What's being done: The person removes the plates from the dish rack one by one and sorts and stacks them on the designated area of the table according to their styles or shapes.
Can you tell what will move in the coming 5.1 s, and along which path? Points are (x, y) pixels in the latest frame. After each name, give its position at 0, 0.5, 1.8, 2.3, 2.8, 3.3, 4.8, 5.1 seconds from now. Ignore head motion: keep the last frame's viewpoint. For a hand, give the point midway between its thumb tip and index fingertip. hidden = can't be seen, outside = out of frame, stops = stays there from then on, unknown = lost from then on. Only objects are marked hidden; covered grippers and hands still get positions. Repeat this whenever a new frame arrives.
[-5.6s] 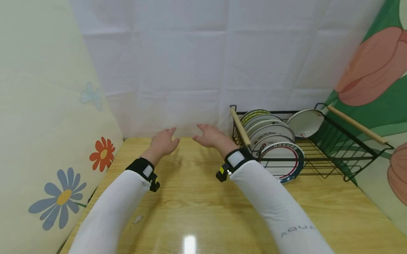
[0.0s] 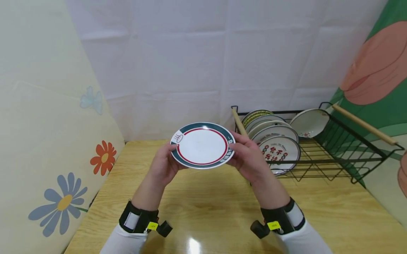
white plate with teal rim and red ring: (203, 145) (199, 144) (165, 147) (165, 150) (166, 152) stops
left hand: (189, 141) (187, 141) (160, 153) (160, 156) (156, 157) (155, 158) (159, 143) (179, 148)
right hand: (235, 137) (232, 136) (221, 158) (220, 159) (219, 159) (218, 159) (229, 140) (258, 123)

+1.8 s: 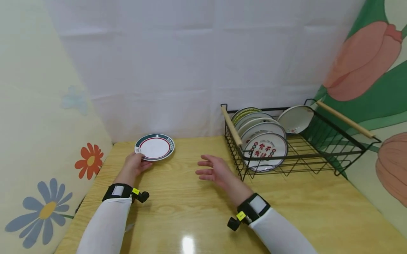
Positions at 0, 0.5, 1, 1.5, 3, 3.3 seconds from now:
left hand: (150, 153) (150, 157) (146, 157) (144, 159) (149, 144) (170, 148)
right hand: (212, 156) (211, 157) (210, 157) (209, 158) (220, 139) (248, 121)

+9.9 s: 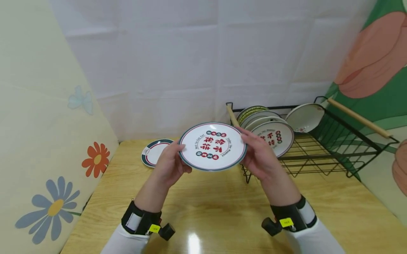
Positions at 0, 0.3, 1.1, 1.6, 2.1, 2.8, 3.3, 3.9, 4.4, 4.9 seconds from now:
white plate with red Chinese characters: (213, 147) (202, 137) (163, 134) (157, 146) (156, 149) (157, 151) (159, 153) stops
left hand: (197, 142) (189, 137) (155, 139) (150, 149) (149, 151) (148, 154) (151, 158) (142, 152) (165, 140) (196, 142)
right hand: (247, 130) (244, 132) (220, 151) (206, 167) (199, 176) (200, 177) (203, 175) (204, 169) (216, 139) (250, 101)

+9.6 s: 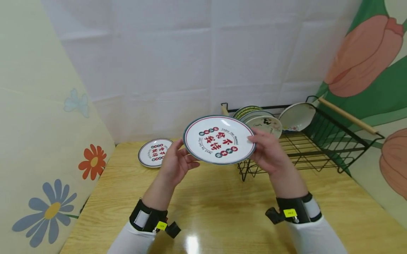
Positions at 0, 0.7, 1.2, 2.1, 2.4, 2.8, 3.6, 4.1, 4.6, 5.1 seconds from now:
white plate with red Chinese characters: (219, 140) (211, 145) (212, 146) (188, 129) (178, 130) (166, 134) (156, 149) stops
left hand: (195, 139) (195, 144) (195, 146) (176, 137) (169, 138) (159, 142) (151, 154) (150, 154) (150, 158) (149, 161)
right hand: (252, 132) (246, 136) (245, 136) (240, 135) (234, 139) (224, 147) (211, 165) (210, 167) (209, 169) (208, 170)

